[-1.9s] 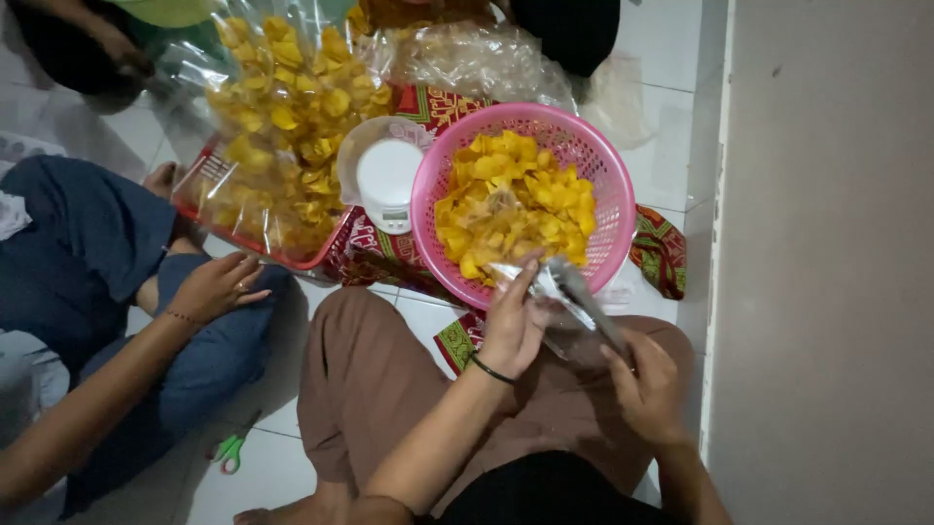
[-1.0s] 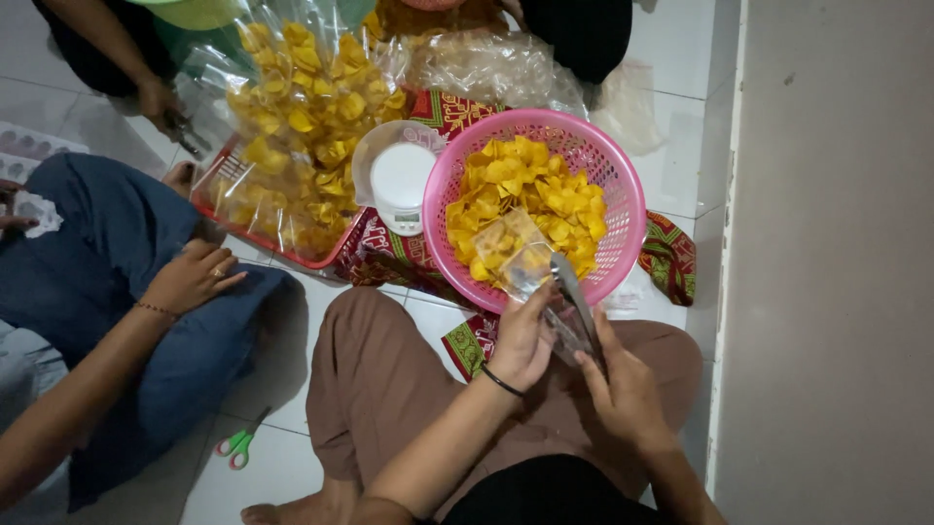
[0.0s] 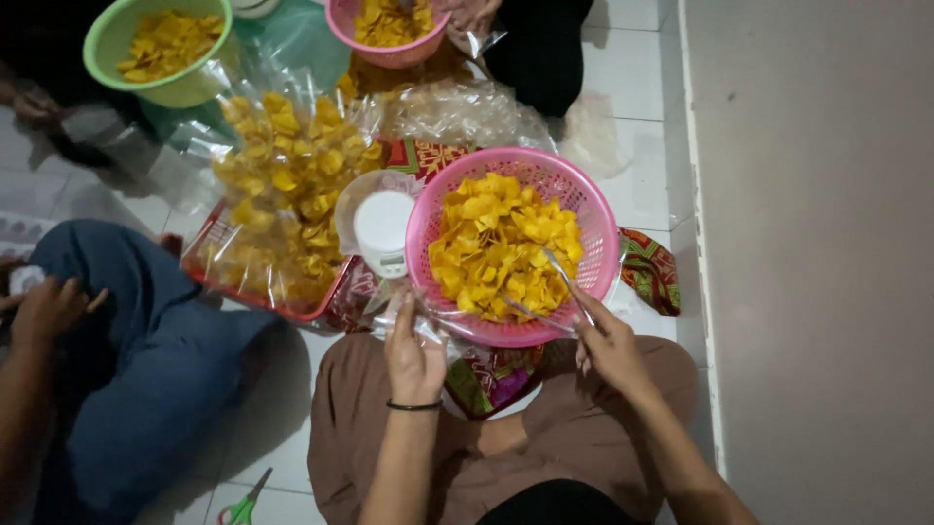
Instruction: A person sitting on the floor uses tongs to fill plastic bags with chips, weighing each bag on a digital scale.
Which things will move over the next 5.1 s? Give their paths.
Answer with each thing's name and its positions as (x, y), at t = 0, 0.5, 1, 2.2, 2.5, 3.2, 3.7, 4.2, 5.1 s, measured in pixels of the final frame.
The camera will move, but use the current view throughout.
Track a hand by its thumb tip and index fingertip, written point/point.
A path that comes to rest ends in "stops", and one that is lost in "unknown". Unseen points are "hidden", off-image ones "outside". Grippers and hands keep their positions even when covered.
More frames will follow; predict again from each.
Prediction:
metal tongs: (569, 299) (574, 253) (559, 252) (537, 206) (558, 193) (600, 250) (538, 240) (596, 231) (573, 265)
small clear plastic bag: (430, 318) (429, 324) (419, 322) (487, 197) (472, 178) (466, 175) (468, 248) (463, 241) (460, 238)
large pink colander of chips: (512, 246) (535, 260) stops
left hand: (410, 293)/(406, 281) (406, 295)/(405, 283) (393, 295)/(390, 285) (470, 164)/(477, 160) (463, 158)/(465, 156) (454, 151)/(461, 141) (464, 219)/(463, 220) (454, 214)/(452, 210) (446, 210)/(446, 208)
right hand: (577, 320)/(573, 289) (550, 263)/(568, 218) (536, 260)/(550, 228) (525, 232)/(536, 203) (552, 200)/(568, 190) (595, 253)/(595, 246) (521, 265)/(531, 235) (567, 250)/(580, 223) (547, 289)/(556, 241)

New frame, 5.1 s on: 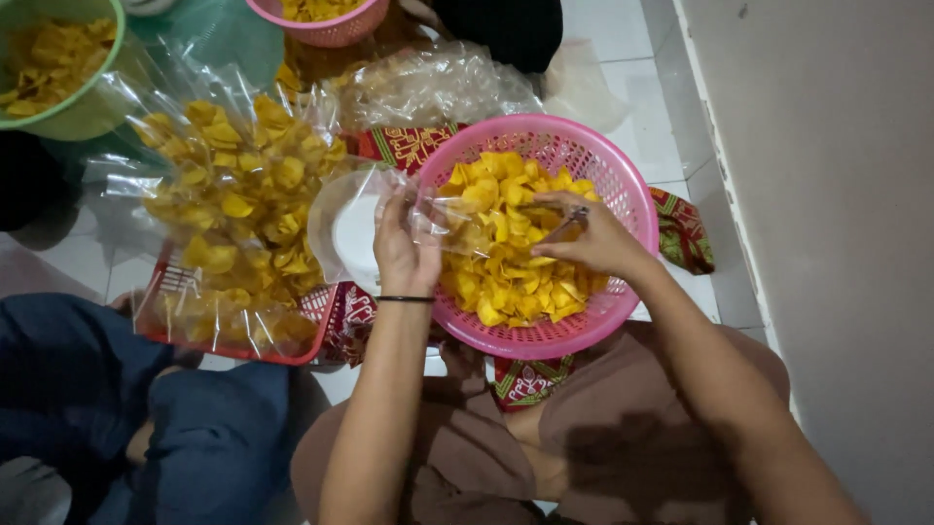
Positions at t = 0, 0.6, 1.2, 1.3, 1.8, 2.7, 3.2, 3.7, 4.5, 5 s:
metal tongs: (562, 225) (608, 175) (603, 175) (604, 176) (604, 177) (644, 191) (704, 156) (562, 205) (615, 161) (590, 194)
small clear plastic bag: (423, 216) (433, 209) (465, 208) (471, 207) (483, 204) (510, 200) (465, 207) (441, 213) (456, 210) (434, 215)
left hand: (399, 185)/(399, 183) (405, 183)/(402, 185) (440, 186)/(468, 169) (449, 193)/(456, 178) (487, 194)/(495, 185) (570, 258)/(509, 165) (493, 216)/(469, 186) (478, 209)/(442, 189) (475, 211)/(441, 198) (461, 207)/(425, 199)
right hand: (535, 259)/(537, 199) (594, 179)/(589, 165) (593, 174)/(590, 165) (592, 175)/(590, 164) (584, 184)/(586, 163) (610, 234)/(591, 179) (665, 206)/(686, 109) (543, 236)/(558, 207) (580, 187)/(598, 146) (565, 226)/(561, 181)

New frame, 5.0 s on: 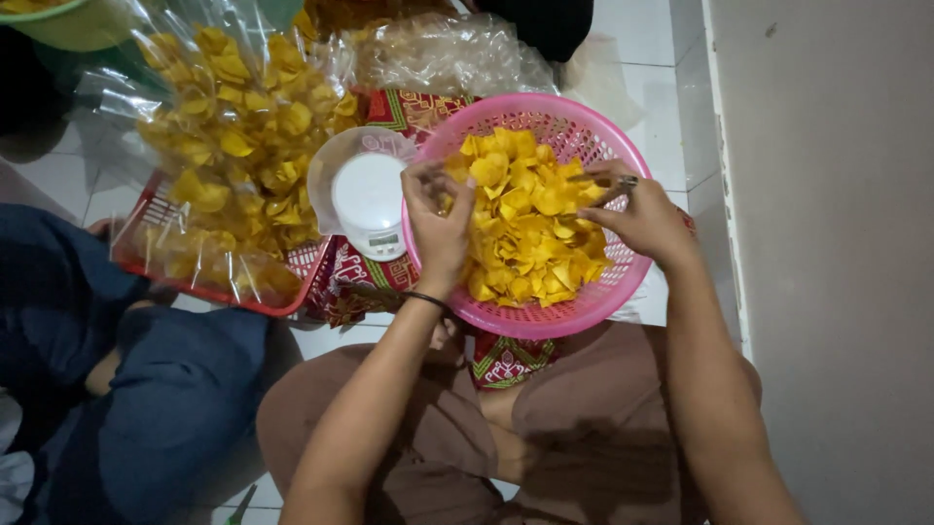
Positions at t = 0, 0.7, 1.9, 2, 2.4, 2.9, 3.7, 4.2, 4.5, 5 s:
metal tongs: (609, 191) (735, 150) (722, 180) (706, 184) (673, 206) (692, 214) (678, 169) (593, 217) (589, 222) (577, 203)
small clear plastic bag: (447, 184) (486, 185) (503, 185) (509, 191) (554, 222) (561, 217) (480, 182) (442, 158) stops
left hand: (476, 180)/(441, 165) (510, 206)/(478, 173) (522, 209)/(494, 172) (530, 210)/(498, 173) (577, 270)/(533, 178) (581, 267)/(531, 175) (520, 202)/(493, 180) (491, 180)/(457, 162) (486, 172)/(441, 143) (474, 175)/(447, 141)
right hand: (578, 219)/(582, 173) (721, 155)/(726, 131) (700, 178)/(702, 165) (657, 177)/(656, 167) (604, 209)/(611, 197) (617, 201)/(627, 195) (666, 149)/(657, 147) (570, 251)/(572, 206) (579, 260)/(580, 199) (546, 233)/(561, 196)

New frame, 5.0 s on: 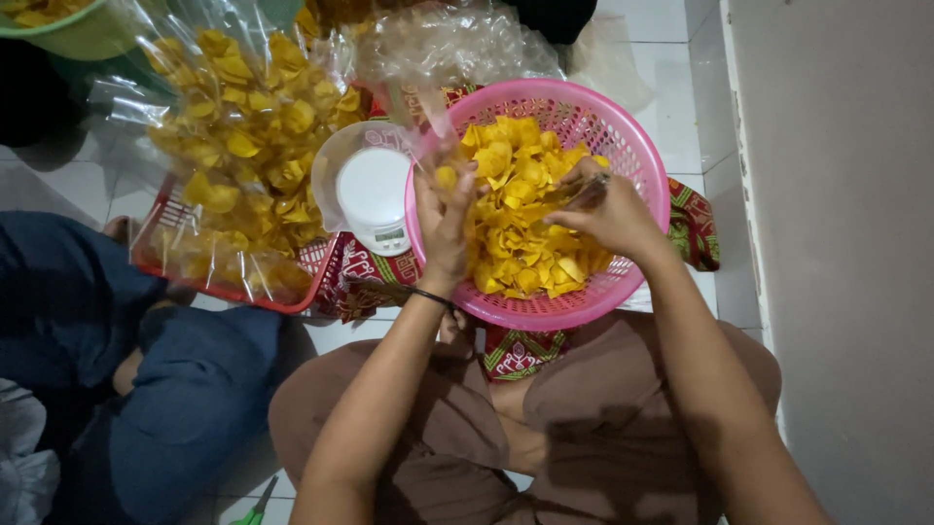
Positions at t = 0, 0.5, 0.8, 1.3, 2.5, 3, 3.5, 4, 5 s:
metal tongs: (581, 194) (730, 140) (808, 181) (794, 175) (624, 160) (593, 177) stops
small clear plastic bag: (438, 153) (489, 169) (511, 170) (505, 162) (374, 174) stops
left hand: (473, 169)/(445, 136) (514, 195)/(479, 164) (530, 205)/(494, 171) (526, 201)/(482, 160) (337, 254)/(325, 247) (398, 244)/(370, 230) (398, 244)/(370, 236) (384, 251)/(364, 231) (396, 246)/(371, 227)
right hand: (550, 226)/(564, 187) (687, 130)/(730, 123) (773, 170)/(847, 158) (765, 181)/(852, 147) (581, 182)/(622, 135) (565, 199)/(590, 161) (567, 202)/(594, 163) stops

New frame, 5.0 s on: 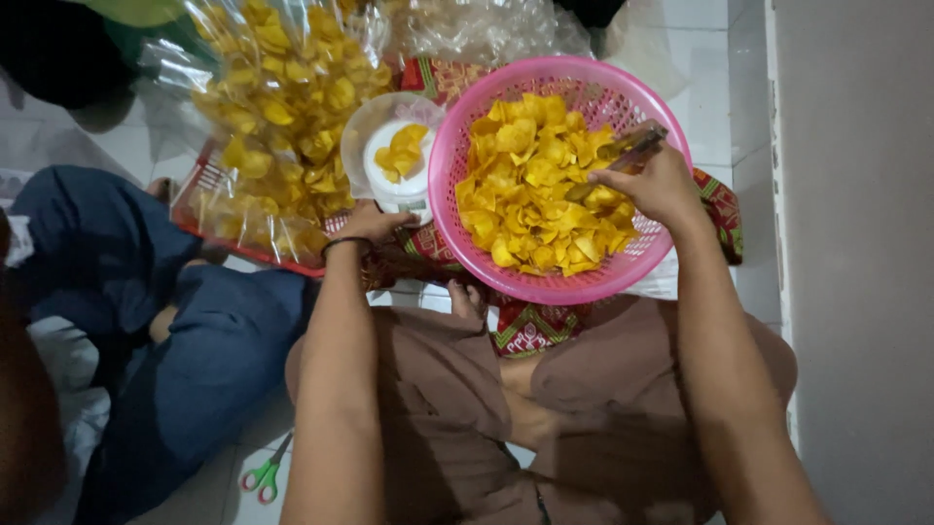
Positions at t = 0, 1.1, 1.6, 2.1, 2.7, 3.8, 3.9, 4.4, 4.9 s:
metal tongs: (619, 157) (619, 136) (569, 173) (535, 201) (628, 128) (618, 133) (622, 135) (552, 182) (625, 135)
small clear plastic bag: (401, 149) (399, 139) (370, 87) (464, 120) (451, 128) stops
left hand: (419, 219)/(395, 201) (416, 164)/(392, 121) (403, 113)/(338, 69) (481, 142)/(452, 101) (489, 155)/(455, 120) (486, 155)/(447, 115) (486, 155)/(447, 115) (487, 155)/(450, 116) (492, 155)/(459, 119)
right hand: (591, 183)/(618, 146) (576, 157)/(621, 101) (547, 198)/(562, 156) (528, 240)/(528, 184) (571, 152)/(606, 94) (567, 160)/(589, 121) (570, 161)/(593, 111) (538, 220)/(543, 180) (584, 165)/(598, 114)

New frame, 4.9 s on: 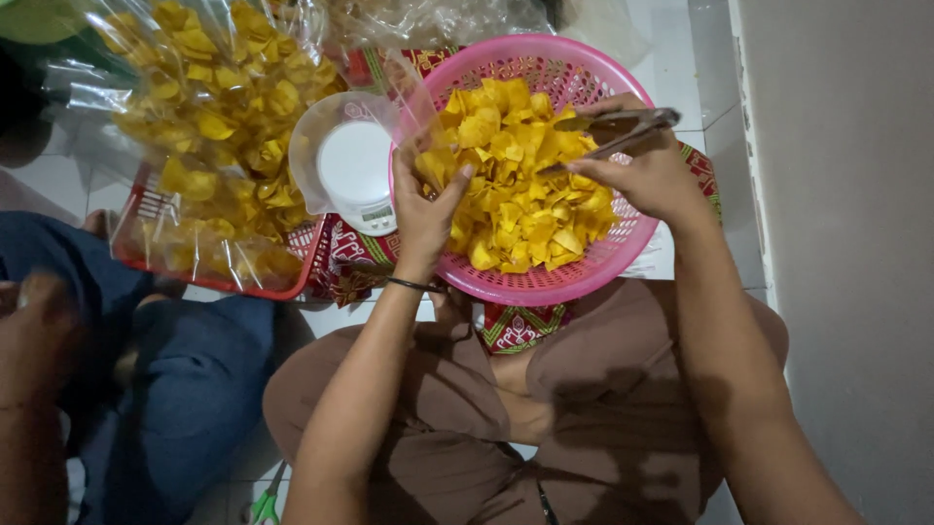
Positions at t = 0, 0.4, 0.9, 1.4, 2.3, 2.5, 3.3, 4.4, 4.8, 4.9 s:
metal tongs: (613, 137) (507, 206) (523, 199) (551, 190) (615, 139) (557, 197) (545, 181) (607, 151) (541, 196) (559, 180)
right hand: (571, 173)/(581, 117) (526, 243)/(505, 185) (526, 239)/(516, 171) (534, 228)/(536, 158) (557, 173)/(573, 134) (550, 241)/(553, 206) (538, 224)/(541, 175) (560, 200)/(566, 142) (532, 230)/(529, 185) (537, 213)/(548, 198)

